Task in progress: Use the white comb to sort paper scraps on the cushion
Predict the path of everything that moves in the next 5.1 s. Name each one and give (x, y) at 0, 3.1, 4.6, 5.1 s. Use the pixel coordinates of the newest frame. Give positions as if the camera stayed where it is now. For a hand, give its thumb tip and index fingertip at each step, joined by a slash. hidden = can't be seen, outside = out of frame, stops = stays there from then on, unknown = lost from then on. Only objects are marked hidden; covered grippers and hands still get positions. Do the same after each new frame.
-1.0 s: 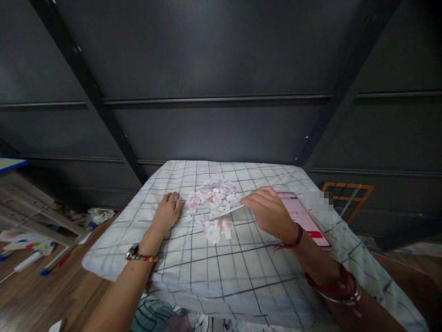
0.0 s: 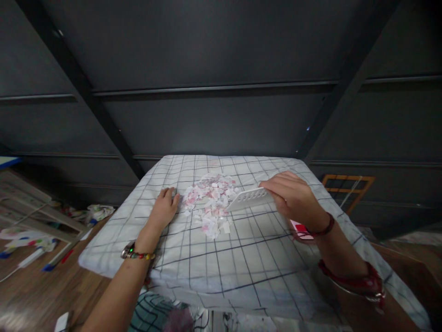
white plastic comb: (247, 198) (245, 232) (246, 226) (246, 224)
right hand: (273, 189)/(255, 192) (276, 223)/(258, 226) (274, 215)/(257, 219) (278, 217)/(261, 221)

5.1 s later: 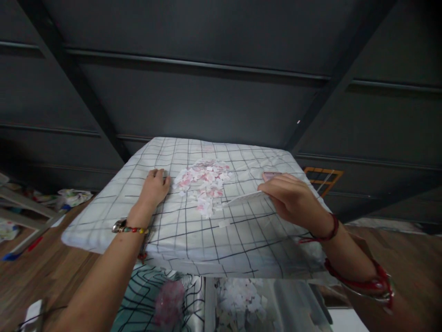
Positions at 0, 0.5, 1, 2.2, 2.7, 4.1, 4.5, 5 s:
white plastic comb: (244, 199) (253, 204) (242, 200) (231, 215) (234, 211) (241, 213) (226, 219) (224, 224)
right hand: (273, 192)/(258, 196) (281, 193)/(264, 197) (270, 193)/(253, 198) (265, 206)/(244, 212) (269, 202)/(250, 208) (275, 204)/(252, 207) (257, 212)/(235, 216) (255, 222)/(236, 221)

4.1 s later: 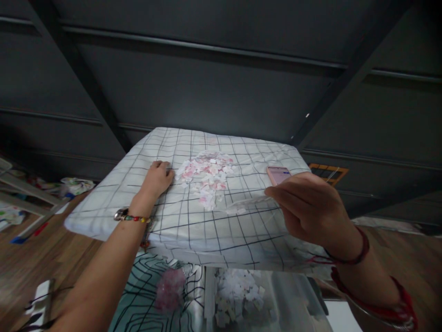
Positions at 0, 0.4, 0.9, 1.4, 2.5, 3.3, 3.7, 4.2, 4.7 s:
white plastic comb: (247, 205) (231, 211) (229, 216) (231, 197) (249, 195) (251, 194) (246, 194) (254, 193) (255, 194)
right hand: (283, 196)/(258, 199) (264, 204)/(240, 208) (262, 214)/(242, 212) (263, 192)/(246, 197) (281, 190)/(263, 192) (280, 189)/(263, 191) (275, 190)/(257, 191) (280, 188)/(262, 189) (280, 188)/(262, 190)

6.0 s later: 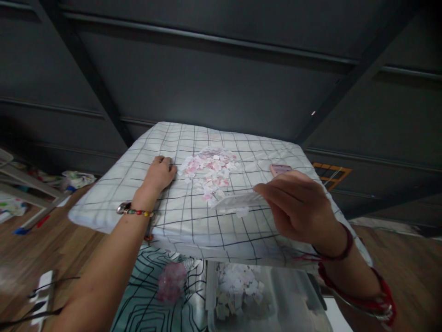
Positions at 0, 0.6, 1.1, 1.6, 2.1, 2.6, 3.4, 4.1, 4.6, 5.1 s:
white plastic comb: (239, 202) (251, 199) (268, 188) (267, 188) (258, 194) (250, 199) (253, 205) (234, 210) (239, 212) (244, 189)
right hand: (271, 194)/(251, 195) (284, 193)/(267, 193) (294, 185)/(278, 185) (294, 184)/(279, 183) (291, 191)/(269, 191) (285, 194)/(264, 195) (283, 203)/(263, 201) (267, 201)/(247, 204) (274, 209)/(253, 207) (277, 190)/(259, 189)

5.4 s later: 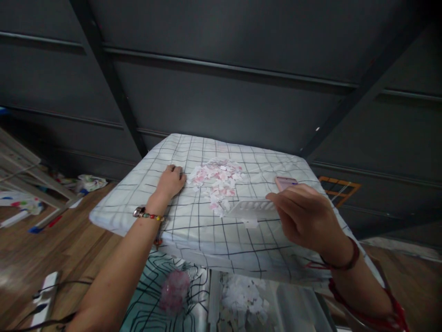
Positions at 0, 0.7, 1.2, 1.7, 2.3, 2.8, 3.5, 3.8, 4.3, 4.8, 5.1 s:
white plastic comb: (250, 208) (252, 204) (251, 209) (260, 212) (262, 218) (258, 215) (260, 212) (252, 213) (265, 209) (263, 214) (256, 221)
right hand: (277, 204)/(261, 203) (277, 202)/(261, 201) (282, 205)/(265, 204) (287, 207)/(273, 207) (292, 214)/(275, 214) (286, 213)/(270, 211) (287, 210)/(269, 209) (282, 212)/(264, 210) (292, 212)/(273, 208) (292, 216)/(271, 212) (288, 221)/(266, 219)

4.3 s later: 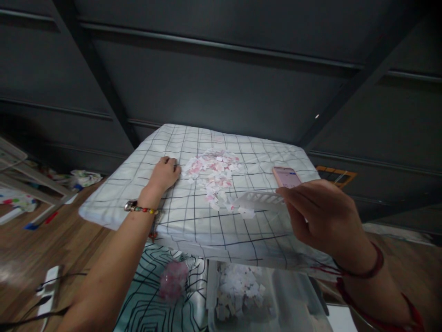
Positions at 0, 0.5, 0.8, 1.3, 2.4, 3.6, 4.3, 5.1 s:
white plastic comb: (261, 199) (259, 205) (252, 211) (244, 206) (261, 217) (254, 223) (249, 226) (256, 210)
right hand: (289, 201)/(270, 198) (289, 205)/(267, 202) (285, 211)/(262, 209) (277, 204)/(257, 205) (295, 213)/(278, 213) (288, 223)/(269, 219) (282, 223)/(265, 223) (284, 211)/(268, 209)

